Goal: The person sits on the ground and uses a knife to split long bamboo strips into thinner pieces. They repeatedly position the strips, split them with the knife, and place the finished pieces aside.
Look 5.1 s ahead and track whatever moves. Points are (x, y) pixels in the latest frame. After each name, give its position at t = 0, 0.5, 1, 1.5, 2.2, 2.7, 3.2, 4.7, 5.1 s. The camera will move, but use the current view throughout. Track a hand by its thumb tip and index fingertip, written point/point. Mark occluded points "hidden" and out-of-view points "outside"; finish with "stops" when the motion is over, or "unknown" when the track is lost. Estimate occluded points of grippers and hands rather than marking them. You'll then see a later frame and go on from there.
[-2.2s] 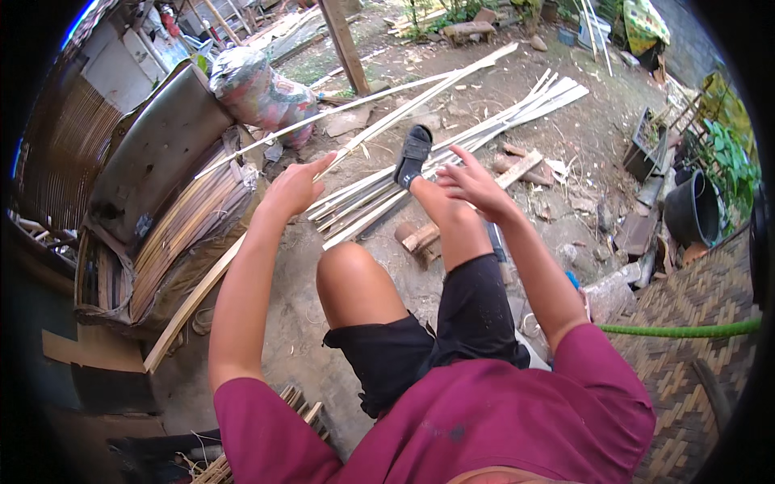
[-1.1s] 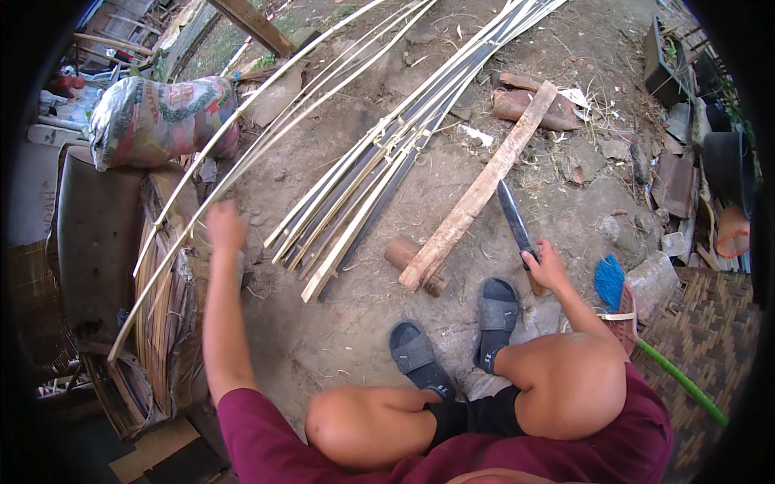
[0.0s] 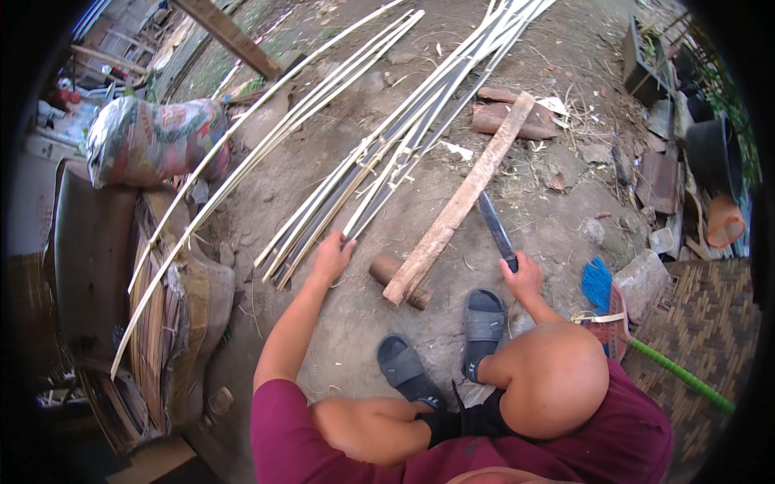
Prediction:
long knife: (503, 242) (497, 240) (501, 239) (502, 243) (507, 259) stops
bundle of wide bamboo strips: (418, 136) (400, 141) (422, 122) (398, 127) (459, 210) (477, 225) (472, 240) (455, 231) (452, 233)
thin bamboo tie: hidden hidden hidden hidden (440, 211) (463, 233) (458, 253) (452, 229) (449, 234)
left hand: (354, 242)/(343, 241) (361, 240)/(347, 230) (353, 241)/(346, 234) (339, 209)/(332, 208) (407, 302)/(395, 303) (406, 310)/(410, 320) (408, 317)/(416, 331) (408, 314)/(398, 319) (409, 313)/(400, 319)
right hand: (504, 262)/(515, 255) (505, 265)/(517, 258) (502, 265)/(515, 259) (502, 265)/(515, 258) (467, 216)/(468, 212) (462, 241)/(457, 242) (465, 280)/(463, 279) (464, 228)/(460, 242) (460, 249)/(458, 262)

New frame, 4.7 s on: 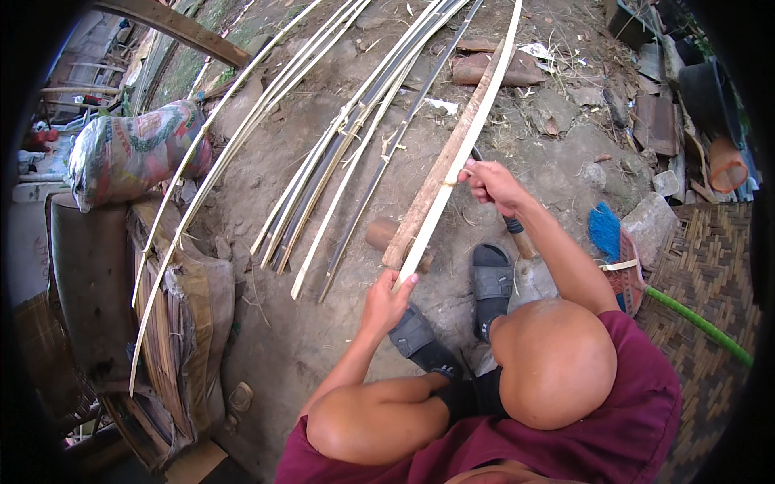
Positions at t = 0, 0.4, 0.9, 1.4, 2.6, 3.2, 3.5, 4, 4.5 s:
long knife: (509, 218) (509, 218) (509, 218) (509, 218) (509, 218) (523, 193) (480, 242) (427, 218) (412, 219)
bundle of wide bamboo strips: (451, 179) (449, 179) (451, 175) (438, 178) (403, 152) (386, 174) stops
single flat bamboo strip: hidden hidden hidden hidden hidden (399, 90) (458, 84) (485, 127) (479, 124)
thin bamboo tie: (451, 183) (448, 188) (438, 203) (416, 213) (620, 176) hidden hidden hidden hidden
left hand: (414, 276)/(404, 283) (415, 275)/(406, 282) (410, 269)/(398, 272) (406, 259)/(394, 261) (366, 220)/(354, 210) (357, 156)/(356, 163) (412, 132)/(412, 137) (477, 142)/(472, 142) (476, 135)/(473, 139)
right hand: (463, 180)/(460, 195) (461, 203)/(461, 216) (464, 182)/(465, 179) (429, 213)/(434, 209) (614, 147)/(605, 149) (519, 223)/(529, 200) (492, 270)/(488, 243) (477, 252)/(476, 244) (463, 266)/(460, 261)

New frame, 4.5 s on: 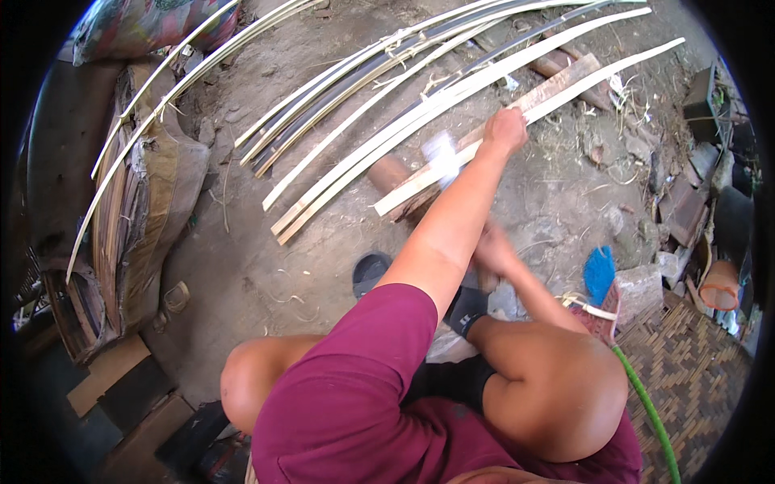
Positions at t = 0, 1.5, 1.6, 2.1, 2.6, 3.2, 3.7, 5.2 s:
long knife: (448, 175) (467, 146) (456, 152) (446, 160) (386, 209) (496, 232) (471, 197) (489, 184)
single flat bamboo strip: (533, 114) (537, 111) (533, 110) (531, 110) (525, 112) (535, 115) (483, 146) (496, 136)
left hand: (525, 122)/(519, 123) (523, 118)/(516, 120) (525, 117)/(518, 120) (524, 117)/(517, 124) (509, 120)/(501, 123) (380, 219)/(375, 223) (367, 220)/(369, 217) (382, 220)/(389, 224)
right hand: (459, 242)/(456, 235) (467, 223)/(466, 217) (458, 233)/(459, 224) (453, 242)/(451, 231) (434, 258)/(431, 243) (493, 243)/(501, 208) (482, 231)/(487, 201) (499, 215)/(506, 197)

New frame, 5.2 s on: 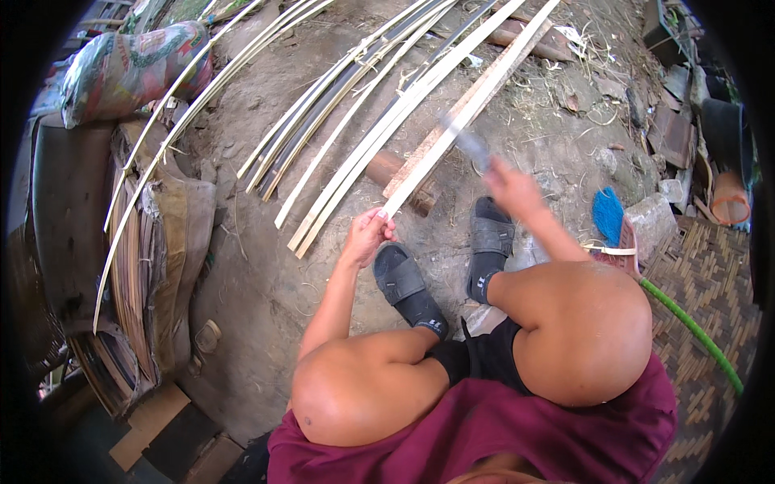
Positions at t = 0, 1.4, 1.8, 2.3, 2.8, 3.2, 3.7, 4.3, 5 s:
long knife: (476, 149) (522, 106) (549, 77) (464, 168) (509, 116) (498, 139) (489, 131) (491, 146) (430, 197)
single flat bamboo strip: (472, 106) (478, 99) (476, 94) (469, 114) (455, 125) (463, 130) (448, 139) (436, 147) (415, 173)
left hand: (389, 211)/(396, 213) (370, 238)/(368, 246) (363, 248)/(352, 233) (365, 221)/(370, 239) (355, 243)/(356, 259) (381, 220)/(376, 219) (369, 228)/(370, 253) (350, 244)/(351, 258) (385, 222)/(374, 222)
right hand: (496, 179)/(499, 161) (530, 128)/(536, 116) (567, 98)/(573, 90) (477, 180)/(482, 164) (517, 156)/(521, 146) (512, 169)/(516, 160) (494, 165)/(498, 155) (508, 157)/(507, 143) (462, 206)/(460, 187)

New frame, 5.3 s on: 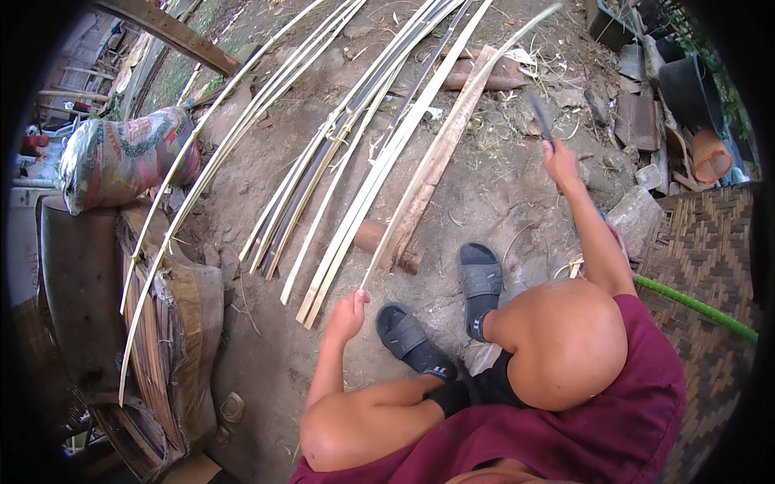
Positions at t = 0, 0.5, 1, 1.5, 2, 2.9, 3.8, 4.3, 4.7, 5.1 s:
long knife: (544, 127) (439, 213) (483, 138) (473, 167) (500, 129) (455, 178) (429, 237) (498, 143) (509, 140) (456, 178)
single flat bamboo strip: (397, 218) (400, 229) (403, 246) (389, 244) (387, 246) (388, 261) (383, 261) (380, 267) stops
left hand: (365, 292)/(366, 301) (368, 288)/(375, 310) (340, 334)/(342, 345) (350, 310)/(344, 310) (370, 282)/(371, 293) (363, 300)/(367, 321) (366, 287)/(371, 299) (354, 308)/(354, 316) (367, 290)/(365, 296) (373, 281)/(375, 295)
right hand: (536, 148)/(541, 145) (472, 181)/(473, 171) (486, 166)/(490, 158) (482, 191)/(485, 180) (508, 159)/(514, 153) (460, 209)/(457, 197) (468, 211)/(467, 200) (501, 168)/(506, 162) (508, 167)/(515, 162) (460, 212)/(464, 204)

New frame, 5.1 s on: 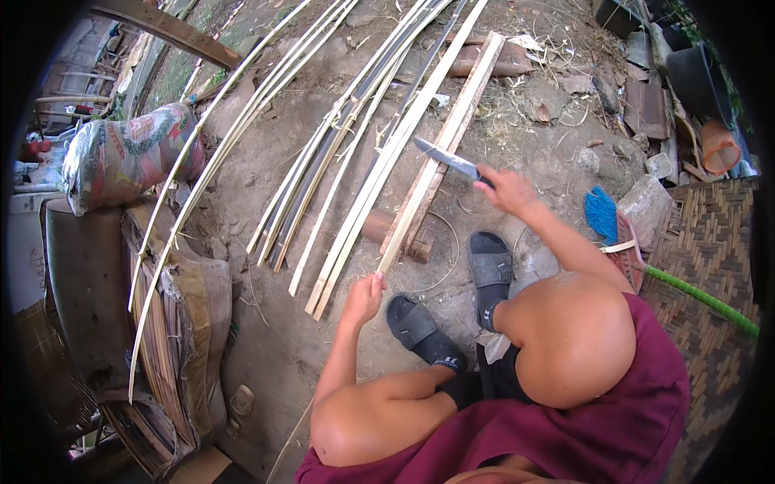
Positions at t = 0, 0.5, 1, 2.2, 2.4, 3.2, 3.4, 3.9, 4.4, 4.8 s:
long knife: (460, 165) (457, 162) (487, 139) (418, 238) (474, 157) (488, 137) (409, 245) (465, 163) (473, 151) (476, 172)
single flat bamboo strip: (384, 264) (380, 269) (376, 271) (371, 289) (369, 297) (369, 294) (363, 298) (365, 306) (353, 309) (380, 288)
left hand: (379, 272)/(381, 286) (370, 291)/(367, 294) (375, 276)/(376, 290) (369, 297)/(371, 315) (362, 312)/(366, 326) (376, 285)/(378, 293) (375, 273)/(384, 286) (366, 297)/(373, 311) (352, 304)/(360, 316) (382, 282)/(391, 289)
right hand: (465, 199)/(470, 191) (472, 182)/(475, 171) (498, 158)/(502, 149) (452, 235)/(448, 218) (475, 182)/(477, 171) (497, 159)/(502, 151) (444, 251)/(443, 235) (480, 185)/(480, 174) (490, 171)/(493, 158) (428, 209)/(420, 204)

